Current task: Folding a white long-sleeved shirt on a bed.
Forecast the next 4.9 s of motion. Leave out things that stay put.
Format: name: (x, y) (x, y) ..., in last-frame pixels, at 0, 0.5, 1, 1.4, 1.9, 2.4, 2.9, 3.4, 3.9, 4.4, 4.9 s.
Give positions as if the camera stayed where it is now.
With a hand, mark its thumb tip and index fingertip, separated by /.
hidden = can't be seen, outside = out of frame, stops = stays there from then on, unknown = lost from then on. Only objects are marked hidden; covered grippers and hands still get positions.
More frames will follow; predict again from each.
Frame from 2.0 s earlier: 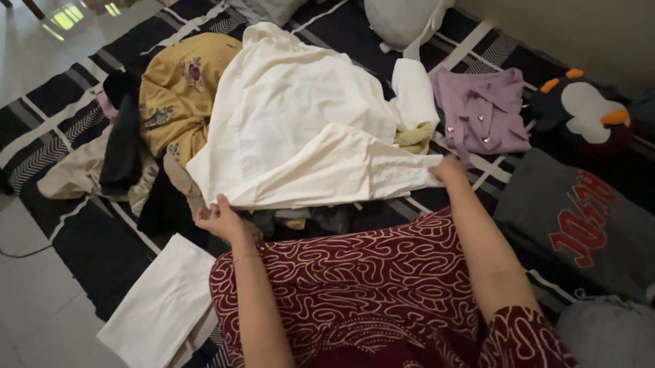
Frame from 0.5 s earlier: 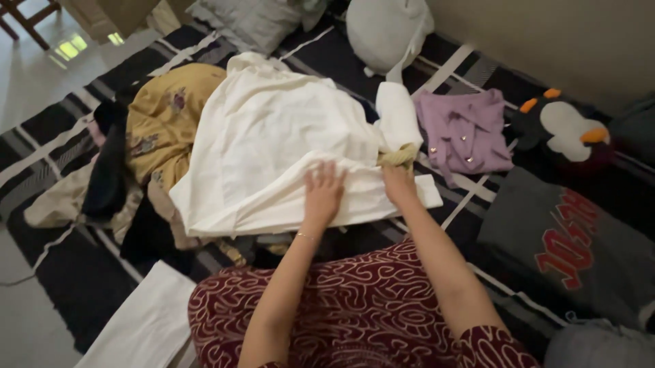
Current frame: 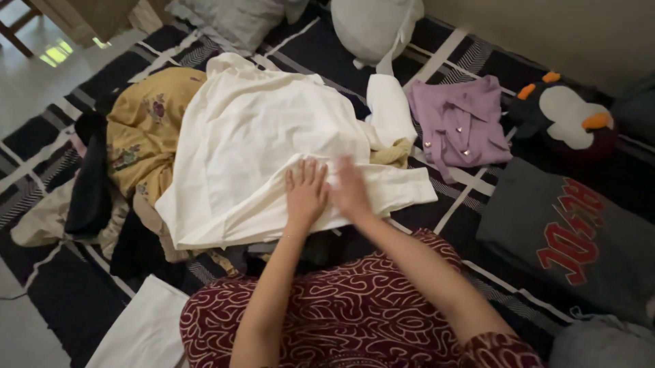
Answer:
left hand: (327, 183)/(323, 163) (315, 189)/(315, 168) (271, 204)/(271, 182) (203, 217)/(192, 211) (196, 229)/(201, 236) (193, 230)/(193, 240) (189, 228)/(177, 235) (265, 207)/(266, 199) (310, 197)/(300, 176) (311, 198)/(305, 175) (260, 208)/(253, 186)
right hand: (334, 185)/(343, 161) (349, 194)/(360, 170) (354, 196)/(365, 172) (353, 193)/(366, 169) (312, 231)/(294, 214) (318, 231)/(296, 218) (315, 216)/(309, 189) (316, 201)/(322, 171) (320, 206)/(317, 180) (319, 202)/(322, 175) (356, 184)/(367, 160)

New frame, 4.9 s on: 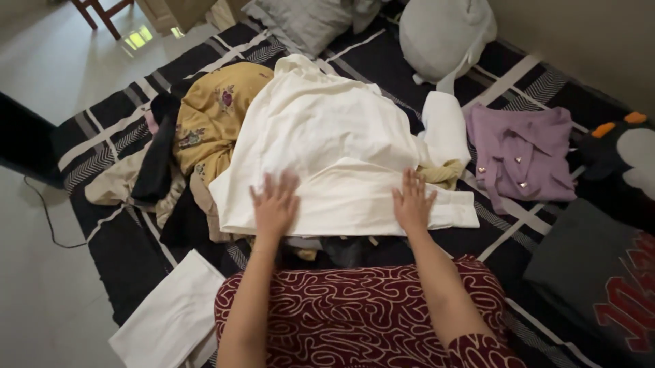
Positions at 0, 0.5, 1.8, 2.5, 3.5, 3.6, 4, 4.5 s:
white long-sleeved shirt: (327, 153) (322, 155) (310, 151) (331, 158) (330, 158) (329, 161) (323, 165) (331, 163)
left hand: (297, 197)/(294, 175) (318, 186)/(307, 164) (332, 178)/(322, 156) (320, 83)/(302, 84) (231, 72)/(225, 64) (225, 62)/(211, 53) (206, 179)/(195, 177) (221, 191)/(212, 185)
right hand: (393, 189)/(407, 167) (391, 164)/(393, 157) (363, 146)/(362, 144) (373, 172)/(370, 159) (409, 153)/(407, 143) (410, 155)/(408, 146) (412, 156)/(412, 144) (406, 156)/(415, 142)

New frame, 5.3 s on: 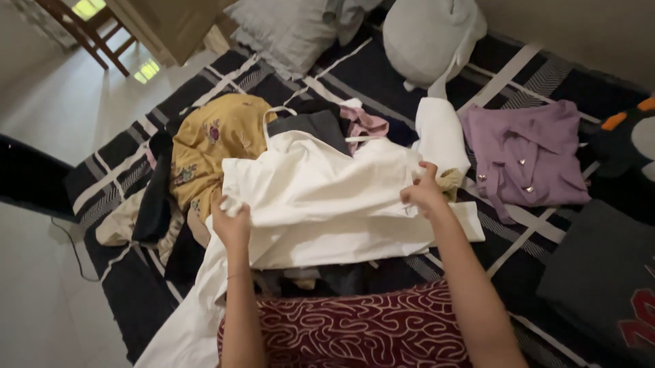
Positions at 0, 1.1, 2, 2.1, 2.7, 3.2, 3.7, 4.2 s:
white long-sleeved shirt: (327, 202) (324, 207) (323, 211) (323, 211) (321, 211) (319, 210) (316, 207) (311, 192)
left hand: (247, 204)/(227, 197) (244, 204)/(237, 204) (243, 212)/(236, 214) (243, 211)/(236, 214) (242, 212)/(236, 215) (241, 212)/(235, 215) (237, 203)/(242, 211) (221, 197)/(228, 203)
right hand: (405, 194)/(423, 163) (394, 190)/(406, 198) (406, 168)/(406, 165) (402, 165)/(401, 163) (398, 165)/(406, 152) (405, 168)/(414, 147) (286, 159)/(292, 145) (306, 114)/(308, 111)

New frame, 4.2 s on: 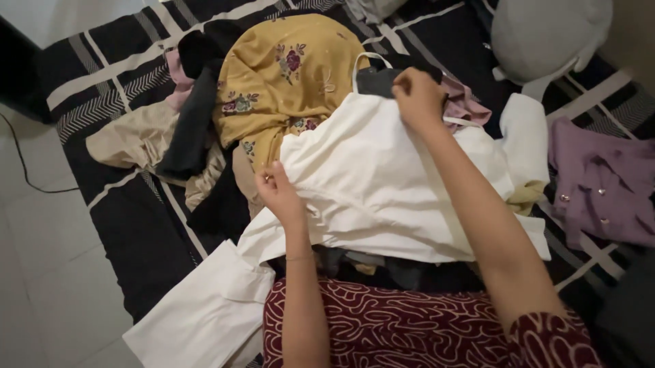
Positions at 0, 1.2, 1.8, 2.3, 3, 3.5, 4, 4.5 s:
white long-sleeved shirt: (384, 184) (386, 195) (388, 201) (406, 230) (397, 247) (389, 231) (401, 232) (388, 193)
left hand: (273, 164)/(277, 172) (263, 148)/(262, 158) (270, 160)/(275, 171) (257, 178)/(259, 178) (235, 208)/(240, 209) (277, 223)/(272, 222) (252, 191)/(254, 181) (280, 126)/(268, 113)
right hand: (396, 88)/(399, 84) (490, 190)/(488, 188) (482, 201)/(468, 192) (540, 228)/(546, 200) (541, 244)/(541, 233) (537, 227)/(532, 218) (548, 204)/(547, 195) (504, 139)/(509, 121)

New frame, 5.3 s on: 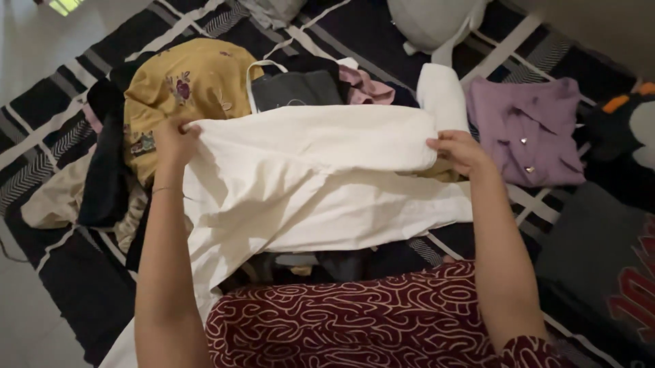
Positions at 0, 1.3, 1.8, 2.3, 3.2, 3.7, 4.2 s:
white long-sleeved shirt: (312, 179) (308, 191) (313, 209) (312, 219) (313, 226) (299, 231) (304, 221)
left hand: (201, 127)/(193, 120) (347, 172)/(356, 155) (367, 176)/(376, 161) (378, 230)/(386, 220) (366, 299)/(372, 297) (372, 179)/(384, 160) (363, 157)/(370, 136)
right hand: (430, 139)/(426, 139) (419, 148)/(431, 108) (421, 145)/(433, 122) (437, 176)/(445, 160) (378, 163)/(382, 163) (402, 169)/(403, 147) (457, 130)/(456, 119)

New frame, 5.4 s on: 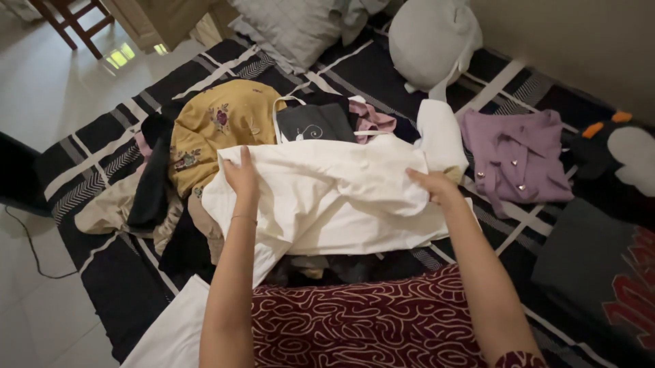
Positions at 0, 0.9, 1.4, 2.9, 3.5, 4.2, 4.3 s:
left hand: (244, 145)/(234, 147) (229, 155)/(219, 143) (275, 171)/(266, 162) (334, 193)/(342, 173) (236, 175)/(222, 173) (211, 157)/(216, 168) (205, 159)/(209, 173)
right hand: (409, 169)/(417, 172) (419, 146)/(426, 128) (412, 162)/(412, 165) (413, 161)/(419, 171) (425, 156)/(419, 156) (435, 148)/(432, 147) (438, 150)/(434, 150)

